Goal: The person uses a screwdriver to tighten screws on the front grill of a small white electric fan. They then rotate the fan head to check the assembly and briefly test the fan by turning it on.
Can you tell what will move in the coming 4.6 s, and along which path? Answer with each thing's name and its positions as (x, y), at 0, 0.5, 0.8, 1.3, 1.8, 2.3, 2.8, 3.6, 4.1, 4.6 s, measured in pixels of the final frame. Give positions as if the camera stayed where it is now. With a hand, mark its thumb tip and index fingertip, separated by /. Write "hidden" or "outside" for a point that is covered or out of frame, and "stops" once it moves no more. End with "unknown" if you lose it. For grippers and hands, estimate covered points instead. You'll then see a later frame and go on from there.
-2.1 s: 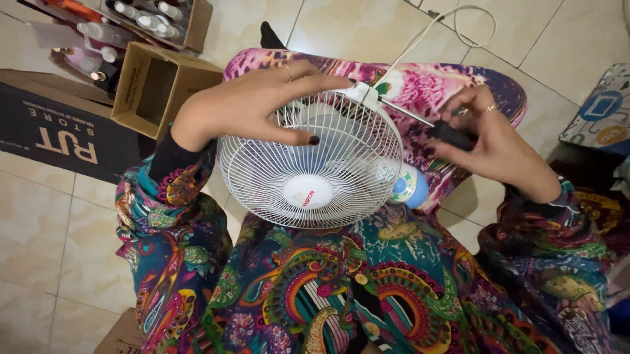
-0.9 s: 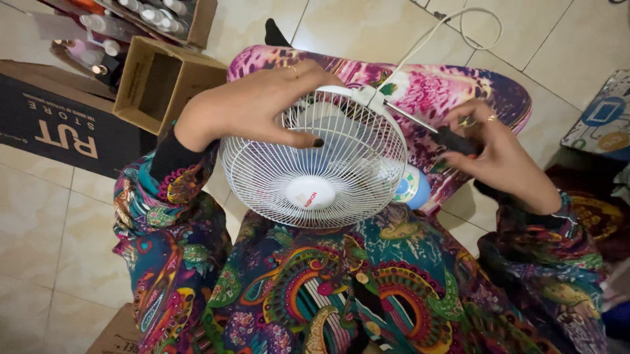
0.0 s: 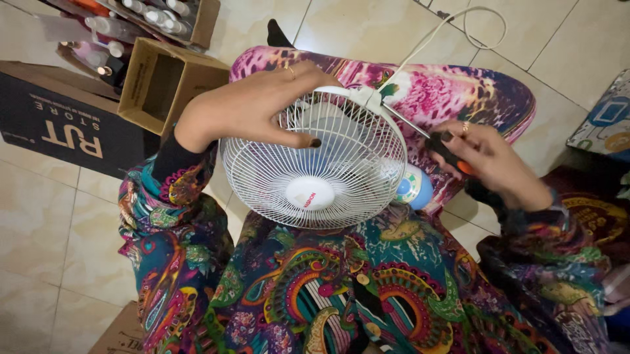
small white electric fan: (315, 162) (316, 163) (316, 163) (318, 161) (315, 159) (315, 161) (314, 153) (312, 144) (315, 131) (319, 97)
black and orange screwdriver: (433, 141) (437, 128) (433, 139) (436, 123) (431, 128) (434, 134) (432, 111) (421, 111) (430, 130) hidden
left hand: (310, 145)/(337, 83) (309, 144)/(337, 83) (308, 143)/(337, 83) (310, 141)/(339, 79) (308, 137)/(337, 76) (308, 138)/(341, 77) (313, 121)/(342, 63) (319, 101)/(348, 51) (318, 77)/(343, 29) unknown
right hand: (444, 141)/(431, 130) (444, 142)/(448, 127) (444, 136)/(425, 140) (446, 138)/(445, 120) (436, 149)/(441, 121) (449, 133)/(431, 149) (437, 129)/(444, 106) (424, 124)/(433, 107) (436, 136)/(446, 119) (402, 81)/(395, 42)

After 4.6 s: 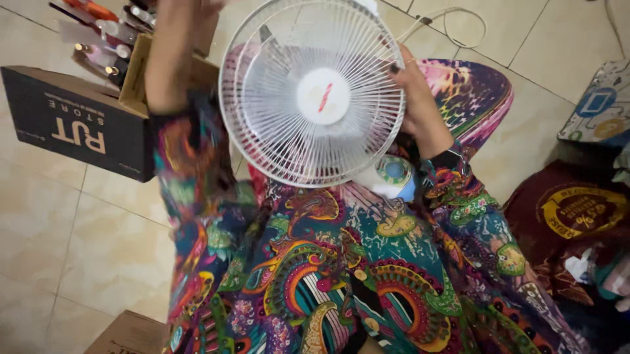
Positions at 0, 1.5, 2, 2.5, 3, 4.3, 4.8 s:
small white electric fan: (313, 96) outside outside outside outside outside outside
right hand: (391, 77)/(383, 43) outside outside outside outside outside outside

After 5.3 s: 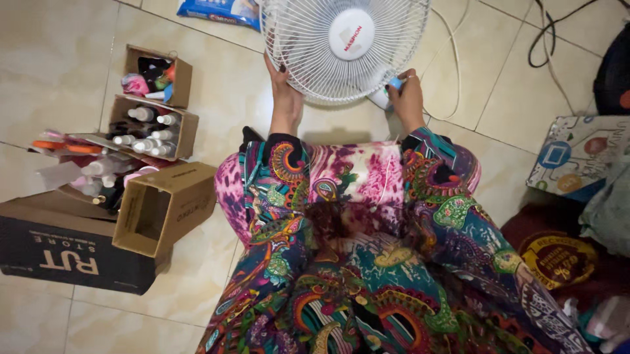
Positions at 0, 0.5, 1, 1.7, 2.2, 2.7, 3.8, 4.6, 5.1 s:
left hand: (287, 68)/(273, 41) (281, 59)/(270, 36) (270, 57)/(273, 37) (269, 60)/(272, 40) (267, 60)/(272, 39) (265, 60)/(272, 38) (270, 55)/(273, 36) stops

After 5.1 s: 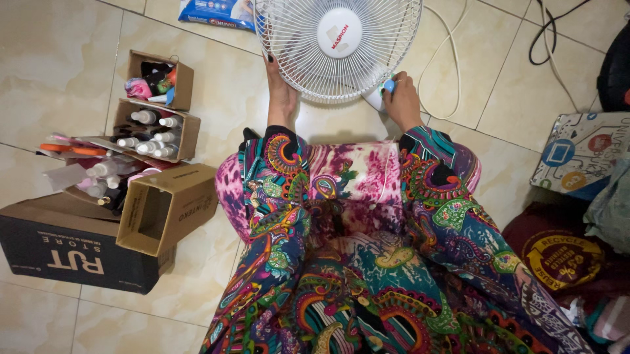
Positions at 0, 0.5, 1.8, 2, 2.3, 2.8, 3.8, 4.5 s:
small white electric fan: (339, 34) (336, 30) (326, 14) (334, 16) (336, 19) (344, 18) (332, 10) (333, 11)
left hand: (271, 57)/(275, 36) (272, 52)/(274, 35) (259, 51)/(270, 33) (265, 50)/(275, 33) (268, 49)/(273, 31) (273, 65)/(280, 55) (286, 55)/(283, 48) (303, 59)/(271, 44)
right hand: (386, 90)/(396, 76) (387, 88)/(396, 75) (374, 90)/(402, 69) (372, 98)/(399, 70) (373, 100)/(399, 74) (386, 81)/(413, 40) (382, 80)/(411, 37) (398, 69)/(409, 60)

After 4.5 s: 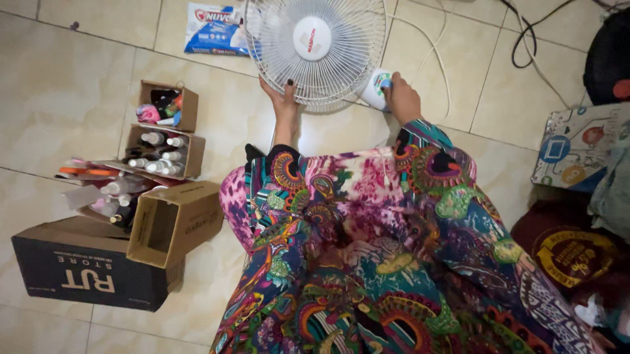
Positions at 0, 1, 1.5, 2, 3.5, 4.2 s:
small white electric fan: (316, 39) (324, 49) (346, 45) (400, 39) (362, 82) (370, 75)
left hand: (291, 84)/(262, 73) (292, 88)/(262, 67) (297, 88)/(260, 44) (288, 79)/outside (291, 121)/(262, 52) (297, 108)/(276, 40)
right hand: (383, 87)/(392, 78) (369, 109)/(391, 88) (345, 123)/(363, 96) (325, 135)/(344, 114) (325, 158)/(345, 149) (323, 156)/(346, 151)

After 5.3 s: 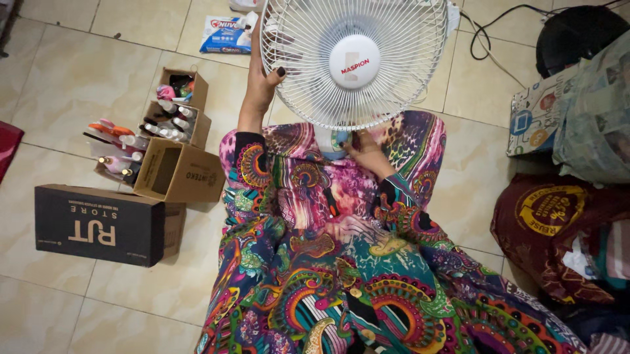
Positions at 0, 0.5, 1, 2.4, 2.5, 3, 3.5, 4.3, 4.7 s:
right hand: (343, 144)/(353, 128) (342, 142)/(353, 128) (433, 98)/(418, 73) (432, 47)/(437, 11) (432, 49)/(437, 11) (433, 46)/(435, 11) (435, 47)/(437, 11) (433, 44)/(438, 9) (427, 42)/(436, 10)

